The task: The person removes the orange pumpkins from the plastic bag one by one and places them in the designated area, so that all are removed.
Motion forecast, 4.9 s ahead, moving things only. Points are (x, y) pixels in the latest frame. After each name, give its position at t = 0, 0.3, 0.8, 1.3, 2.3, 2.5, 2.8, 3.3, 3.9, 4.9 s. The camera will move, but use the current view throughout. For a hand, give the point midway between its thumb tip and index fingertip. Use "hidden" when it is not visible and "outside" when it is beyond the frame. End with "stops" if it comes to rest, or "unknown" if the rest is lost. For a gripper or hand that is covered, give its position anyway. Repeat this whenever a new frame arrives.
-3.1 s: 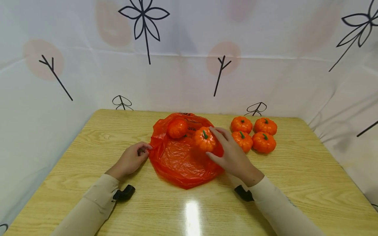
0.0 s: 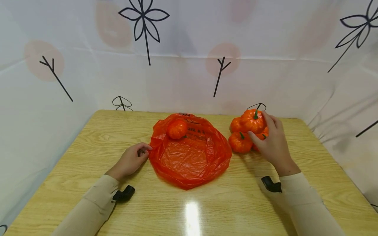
small orange pumpkin: (253, 121) (258, 121) (266, 120) (273, 120) (288, 124) (290, 126) (292, 129) (290, 132) (283, 136) (279, 136)
right hand: (262, 121) (267, 120) (276, 119) (283, 119) (299, 123) (302, 125) (303, 128) (301, 132) (292, 134) (291, 132)

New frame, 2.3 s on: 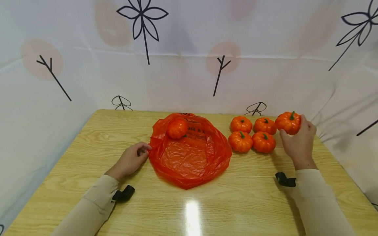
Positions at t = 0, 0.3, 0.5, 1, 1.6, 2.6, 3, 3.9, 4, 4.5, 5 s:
small orange pumpkin: (288, 123) (291, 125) (292, 128) (291, 131) (283, 135) (279, 136) stops
right hand: (299, 122) (303, 124) (304, 127) (301, 131) (293, 133) (291, 131) (292, 123) (261, 125) (256, 126) (230, 132) (205, 134)

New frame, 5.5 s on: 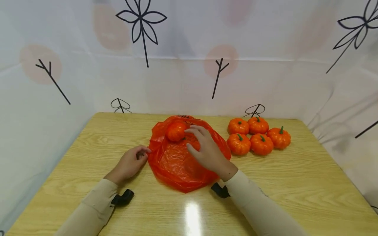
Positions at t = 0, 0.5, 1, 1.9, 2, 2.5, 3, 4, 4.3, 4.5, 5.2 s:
small orange pumpkin: (177, 131) (177, 131) (177, 131) (175, 133) (175, 133) (179, 136) (178, 138) (198, 143) (208, 142) (214, 145) (233, 150)
right hand: (191, 139) (188, 141) (185, 137) (178, 134) (178, 134) (179, 137) (179, 140) (201, 144) (213, 142) (219, 144) (239, 144)

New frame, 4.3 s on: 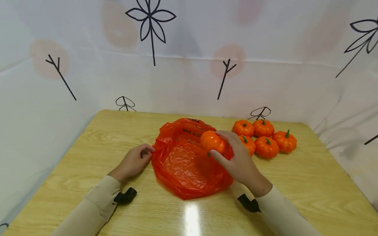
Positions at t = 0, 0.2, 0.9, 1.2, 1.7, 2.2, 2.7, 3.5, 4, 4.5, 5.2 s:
small orange pumpkin: (213, 143) (219, 146) (238, 151) (247, 154) (251, 157) (253, 161) (254, 164) (258, 162) stops
right hand: (218, 143) (224, 145) (245, 146) (253, 146) (258, 148) (257, 151) (258, 153) (263, 151) (262, 154) stops

